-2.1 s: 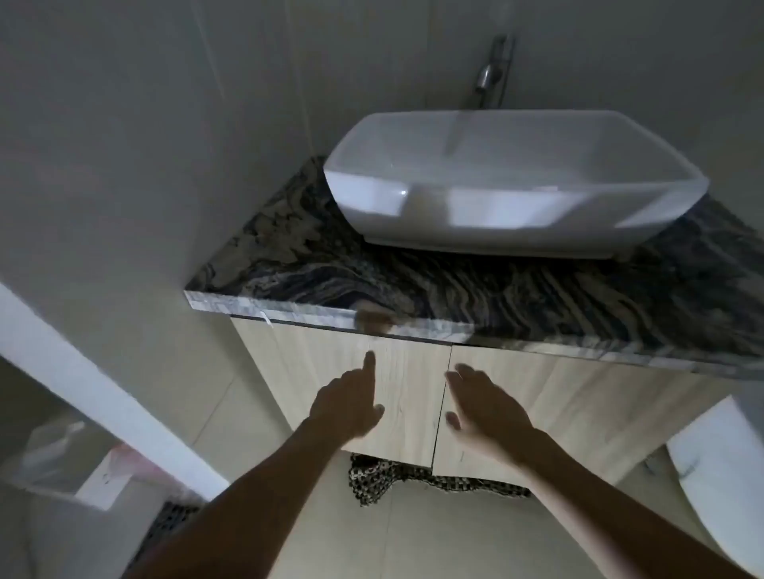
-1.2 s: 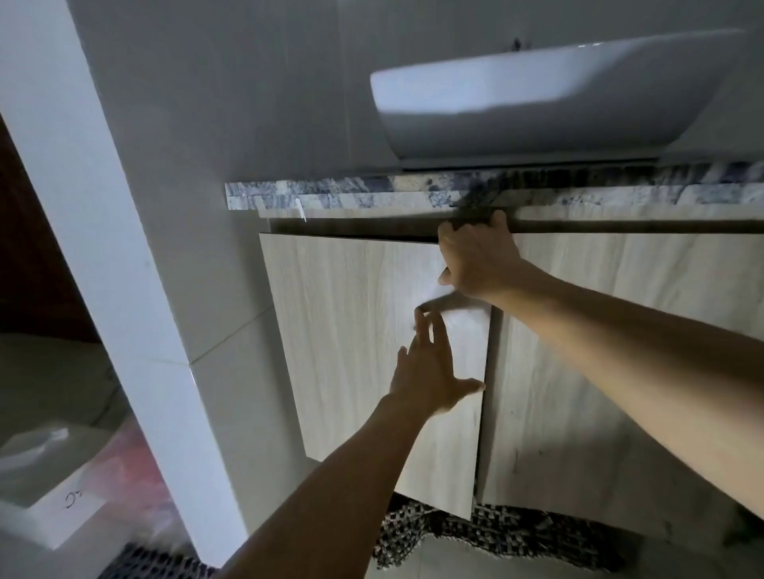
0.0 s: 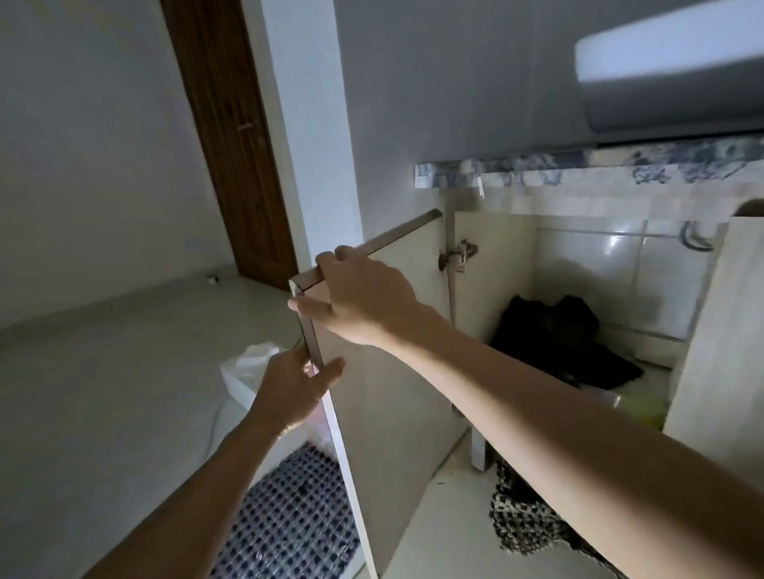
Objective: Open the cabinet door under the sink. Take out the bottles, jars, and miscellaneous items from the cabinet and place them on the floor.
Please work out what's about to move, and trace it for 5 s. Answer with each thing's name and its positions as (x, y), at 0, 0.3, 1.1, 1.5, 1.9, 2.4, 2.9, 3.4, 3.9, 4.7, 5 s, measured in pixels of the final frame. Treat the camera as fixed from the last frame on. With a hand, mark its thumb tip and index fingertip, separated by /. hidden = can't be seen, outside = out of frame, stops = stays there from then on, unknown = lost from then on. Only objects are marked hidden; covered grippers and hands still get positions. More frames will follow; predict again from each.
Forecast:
light wood cabinet door with loose hinge: (388, 394) (380, 394) (428, 321) stops
light wood cabinet door: (722, 370) (722, 370) (722, 370) outside outside outside outside hidden hidden hidden hidden
left hand: (342, 362)/(333, 369) (312, 334)/(287, 321) (742, 323)/(719, 297) outside/(750, 328) outside unknown
right hand: (290, 292)/(322, 273) (297, 312)/(312, 262) outside outside outside outside unknown

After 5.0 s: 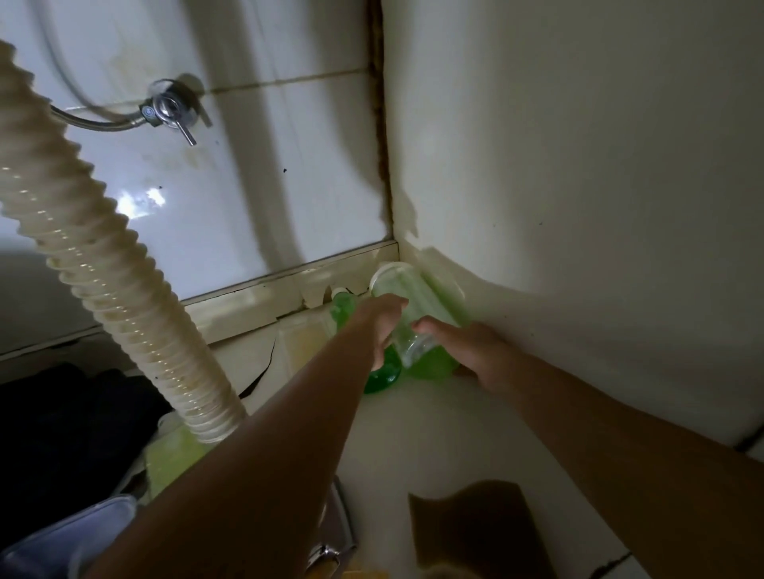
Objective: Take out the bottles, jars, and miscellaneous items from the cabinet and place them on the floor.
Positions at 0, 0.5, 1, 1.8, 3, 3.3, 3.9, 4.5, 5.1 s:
large green pump bottle: (415, 320) (449, 334) hidden outside hidden hidden hidden outside outside
green bottle with white cap: (368, 352) (368, 352) (368, 352) (368, 352) (368, 352) (354, 341) (425, 378) hidden hidden
pale yellow square pump bottle: (306, 343) (306, 343) (306, 343) (306, 343) (306, 343) (300, 335) (329, 336) hidden hidden
left hand: (406, 302)/(400, 307) (460, 281)/(431, 314) unknown
right hand: (413, 322)/(427, 346) (479, 351)/(477, 374) unknown

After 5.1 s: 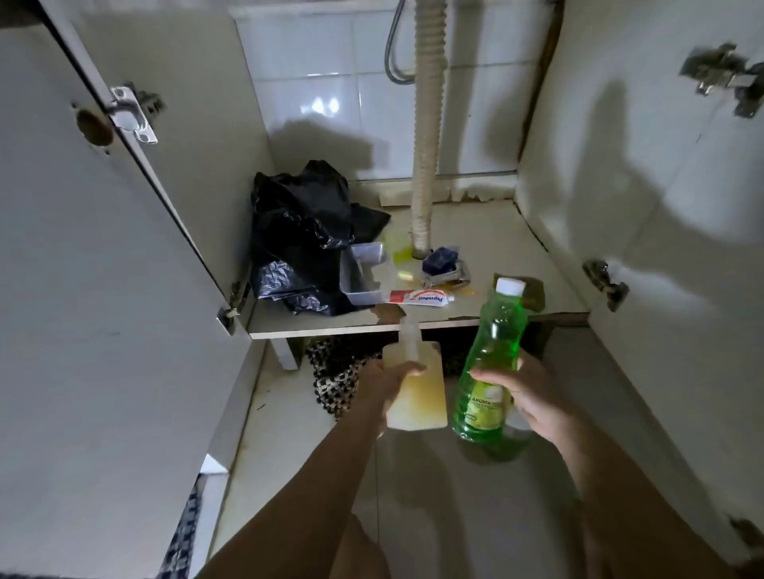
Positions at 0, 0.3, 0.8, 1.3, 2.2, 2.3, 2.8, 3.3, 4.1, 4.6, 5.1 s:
green bottle with white cap: (489, 364) (477, 434) (466, 431) (483, 408) stops
pale yellow square pump bottle: (414, 382) (412, 443) (418, 439) (431, 436) (433, 427) stops
small lime-yellow pump bottle: (400, 247) (400, 247) (400, 247) (400, 247) (400, 247) (400, 247) (400, 247) (402, 254) (388, 198) (402, 345) (403, 458)
small dark blue bottle: (439, 260) (439, 260) (439, 260) (439, 260) (439, 260) (439, 260) (439, 260) (439, 266) (469, 239) (469, 348) (457, 465)
left hand: (425, 366)/(410, 374) (428, 427)/(394, 419) (433, 448)/(400, 423) (445, 451)/(415, 421) (378, 361)/(370, 366) (371, 332)/(364, 336) (389, 254)/(384, 252) (403, 238)/(395, 236) (398, 196)/(376, 179) (413, 339)/(399, 317) (417, 457)/(398, 424)
right hand: (468, 382)/(473, 360) (455, 444)/(463, 423) (455, 446)/(459, 423) (469, 423)/(476, 401) (502, 363)/(498, 358) (479, 343)/(483, 335) (443, 259)/(447, 266) (426, 251)/(441, 253) (466, 224)/(489, 225) (463, 343)/(471, 336) (455, 476)/(453, 457)

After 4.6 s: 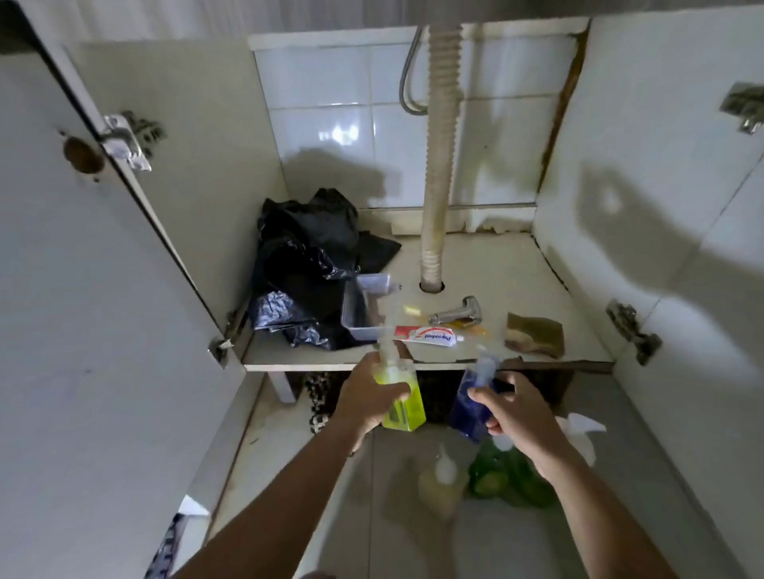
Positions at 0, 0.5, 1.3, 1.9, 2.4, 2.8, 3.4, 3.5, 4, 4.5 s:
small lime-yellow pump bottle: (400, 394) (397, 522) (411, 513) (416, 508) stops
small dark blue bottle: (475, 404) (459, 539) (463, 511) (453, 493) stops
brown sponge: (534, 335) (534, 335) (534, 335) (534, 335) (534, 335) (534, 335) (534, 335) (534, 335) (521, 326) (518, 318)
left hand: (412, 389)/(398, 361) (412, 524)/(394, 479) (431, 520)/(408, 503) (404, 542)/(387, 500) (377, 398)/(372, 395) (416, 352)/(424, 334) (424, 350)/(427, 331) (426, 346)/(430, 328) (398, 323)/(392, 307) (390, 303)/(393, 310)
right hand: (468, 397)/(479, 388) (455, 552)/(455, 525) (445, 524)/(458, 498) (452, 505)/(464, 487) (479, 410)/(476, 405) (505, 335)/(499, 338) (457, 319)/(456, 295) (465, 314)/(467, 298) (512, 330)/(524, 322) (498, 330)/(520, 307)

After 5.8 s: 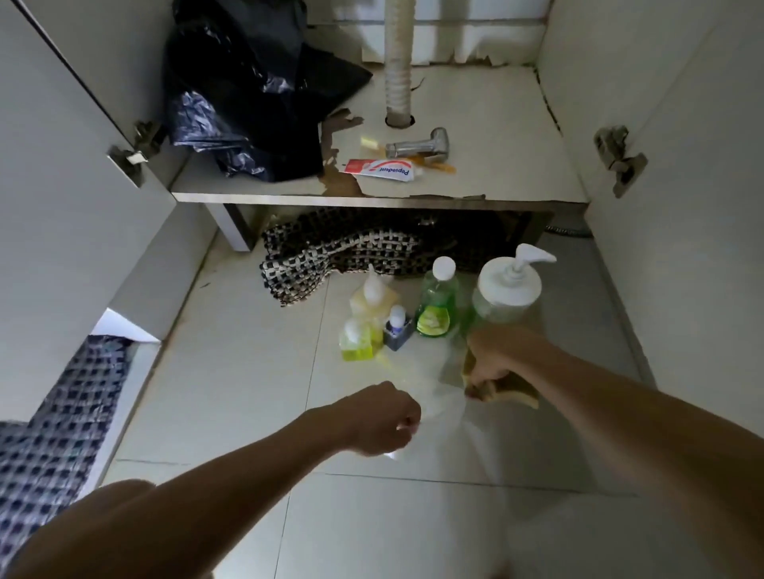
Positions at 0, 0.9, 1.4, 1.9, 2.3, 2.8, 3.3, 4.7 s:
clear plastic container: (418, 418) (417, 391) stops
Pepsodent toothpaste tube: (381, 170) (381, 170) (381, 170) (381, 170) (392, 180) (378, 168) (291, 279) (355, 427)
chrome sprayer head: (420, 147) (420, 147) (420, 147) (420, 147) (421, 159) (445, 131) (372, 266) (379, 405)
yellow toothbrush: (408, 155) (408, 155) (408, 155) (408, 155) (413, 159) (437, 121) (360, 253) (378, 415)
left hand: (406, 426)/(407, 430) (328, 343)/(321, 338) (350, 209)/(353, 200) (361, 166)/(361, 149) (382, 179)/(385, 160) (354, 165)/(364, 162) (287, 291)/(296, 285) (348, 436)/(356, 443)
right hand: (471, 383)/(480, 362) (380, 304)/(387, 311) (441, 200)/(436, 198) (418, 151)/(410, 139) (415, 159)/(420, 154) (432, 126)/(443, 128) (355, 258)/(380, 264) (373, 390)/(377, 391)

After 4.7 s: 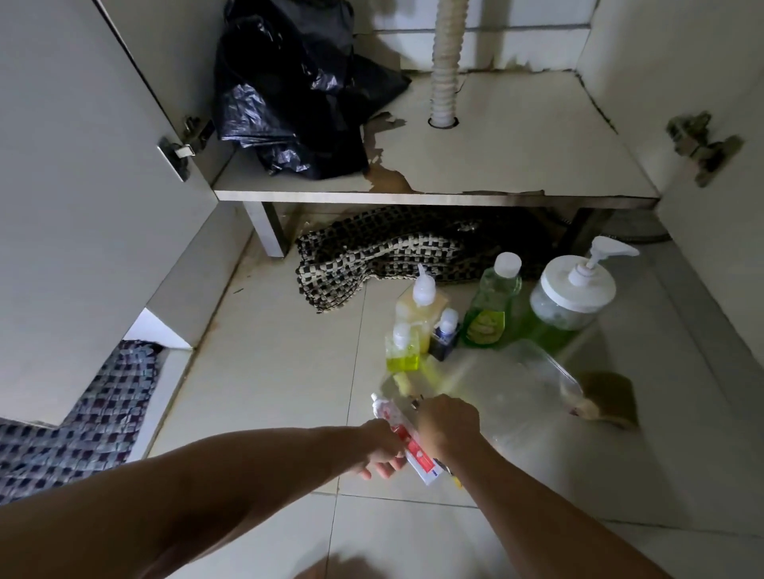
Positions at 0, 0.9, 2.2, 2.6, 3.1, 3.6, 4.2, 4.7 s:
Pepsodent toothpaste tube: (406, 442) (382, 417) stops
yellow toothbrush: (430, 430) (406, 404) stops
black plastic bag: (296, 90) (296, 90) (280, 73) (279, 76) (274, 201) (260, 399) (249, 421) (213, 368)
left hand: (398, 453)/(407, 461) (281, 186)/(267, 182) (273, 85)/(273, 102) (268, 111)/(254, 114) (252, 251)/(229, 256) (233, 414)/(207, 404) (252, 313)/(241, 316) (428, 375)/(410, 387)
right hand: (425, 400)/(427, 403) (393, 258)/(410, 267) (283, 98)/(298, 112) (277, 112)/(281, 128) (256, 263)/(271, 270) (261, 428)/(266, 433) (283, 437)/(288, 424) (515, 338)/(513, 341)

